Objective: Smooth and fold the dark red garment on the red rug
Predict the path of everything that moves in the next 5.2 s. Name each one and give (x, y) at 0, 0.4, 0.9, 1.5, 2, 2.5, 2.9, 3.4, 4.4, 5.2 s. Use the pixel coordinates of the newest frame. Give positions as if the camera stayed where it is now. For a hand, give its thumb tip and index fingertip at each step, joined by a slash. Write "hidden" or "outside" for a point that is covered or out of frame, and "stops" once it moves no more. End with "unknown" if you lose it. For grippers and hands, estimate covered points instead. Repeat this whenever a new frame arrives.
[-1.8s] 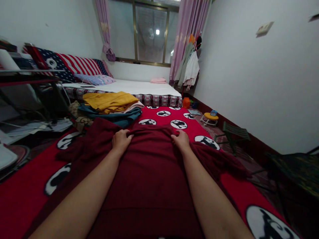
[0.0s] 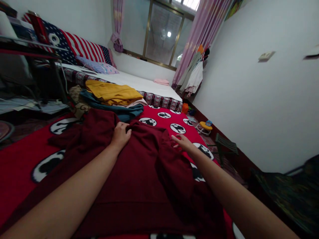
dark red sweatshirt: (141, 173) (142, 174) (143, 176) (141, 173) (142, 172) (142, 172) (141, 172) (141, 173) (145, 167) (143, 170)
left hand: (130, 129)/(131, 126) (134, 128)/(136, 123) (144, 138)/(145, 132) (144, 137)/(141, 130) (144, 137)/(141, 130) (143, 137)/(141, 130) (147, 138)/(151, 130) (156, 144)/(156, 135) (151, 122)/(150, 117) unknown
right hand: (171, 136)/(175, 135) (182, 135)/(180, 135) (166, 132)/(171, 129) (168, 136)/(170, 135) (198, 138)/(200, 142) (186, 150)/(188, 140) (178, 141)/(176, 140) (155, 141)/(154, 134) (171, 132)/(173, 128) (161, 139)/(162, 133)

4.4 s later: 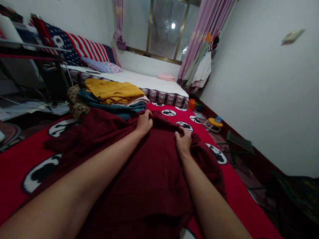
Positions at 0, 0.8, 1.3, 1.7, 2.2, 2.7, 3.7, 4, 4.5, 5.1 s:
right hand: (176, 132)/(179, 128) (165, 139)/(166, 133) stops

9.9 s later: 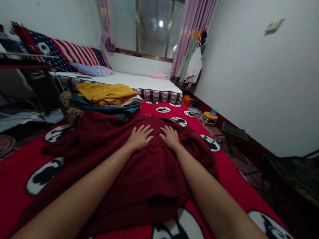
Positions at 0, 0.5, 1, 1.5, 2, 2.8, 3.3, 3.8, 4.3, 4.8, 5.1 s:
dark red sweatshirt: (142, 166) (142, 166) (139, 159) (140, 160) (140, 176) (146, 171) (148, 171) (148, 171) (142, 172) (141, 172) (141, 186)
left hand: (153, 136)/(153, 129) (140, 158)/(145, 144) (60, 221)/(74, 213) (51, 213)/(65, 218) (40, 232)/outside (126, 124)/(127, 125) (155, 135)/(155, 129) (153, 137)/(153, 129) (81, 132)/(79, 124) (48, 130)/(38, 129) (136, 57)/(137, 43)
right hand: (159, 134)/(160, 127) (181, 159)/(174, 152) (199, 177)/(189, 174) (226, 180)/(219, 182) (229, 209)/(221, 197) (179, 128)/(179, 128) (160, 131)/(160, 123) (154, 136)/(155, 129) (153, 138)/(154, 132) (149, 137)/(144, 135) (132, 150)/(129, 147)

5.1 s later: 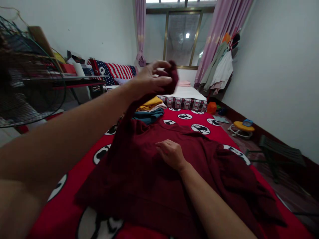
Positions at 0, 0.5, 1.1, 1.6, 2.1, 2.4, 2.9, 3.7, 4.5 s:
dark red sweatshirt: (164, 173) (170, 176) (182, 175) (184, 178) (181, 177) (180, 172) (181, 172) (177, 169) (186, 175)
left hand: (168, 80)/(169, 70) (119, 168)/(118, 156) (143, 190)/(142, 186) (155, 131)/(155, 136) (156, 134)/(156, 139) (139, 130)/(140, 128) (143, 136)/(145, 129) (145, 136)/(145, 128) (151, 139)/(153, 136)
right hand: (157, 148)/(154, 145) (162, 139)/(164, 142) (195, 132)/(193, 136) (202, 132)/(198, 140) (175, 133)/(176, 129) (195, 127)/(197, 128) (155, 125)/(156, 123) (156, 123)/(157, 125) (163, 125)/(169, 128)

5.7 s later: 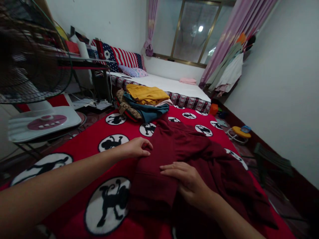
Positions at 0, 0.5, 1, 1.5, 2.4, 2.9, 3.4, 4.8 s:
dark red sweatshirt: (192, 167) (184, 172) (184, 171) (185, 174) (186, 174) (184, 173) (184, 173) (183, 167)
left hand: (149, 156)/(152, 152) (158, 122)/(162, 119) (159, 119)/(160, 118) (161, 124)/(163, 119) (166, 131)/(168, 127) (161, 123)/(165, 120) (158, 124)/(164, 119) (169, 131)/(170, 128)
right hand: (177, 183)/(160, 177) (198, 137)/(194, 129) (202, 133)/(200, 134) (209, 141)/(209, 138) (191, 131)/(191, 125) (186, 139)/(187, 133) (185, 139)/(182, 136) (181, 126)/(182, 128)

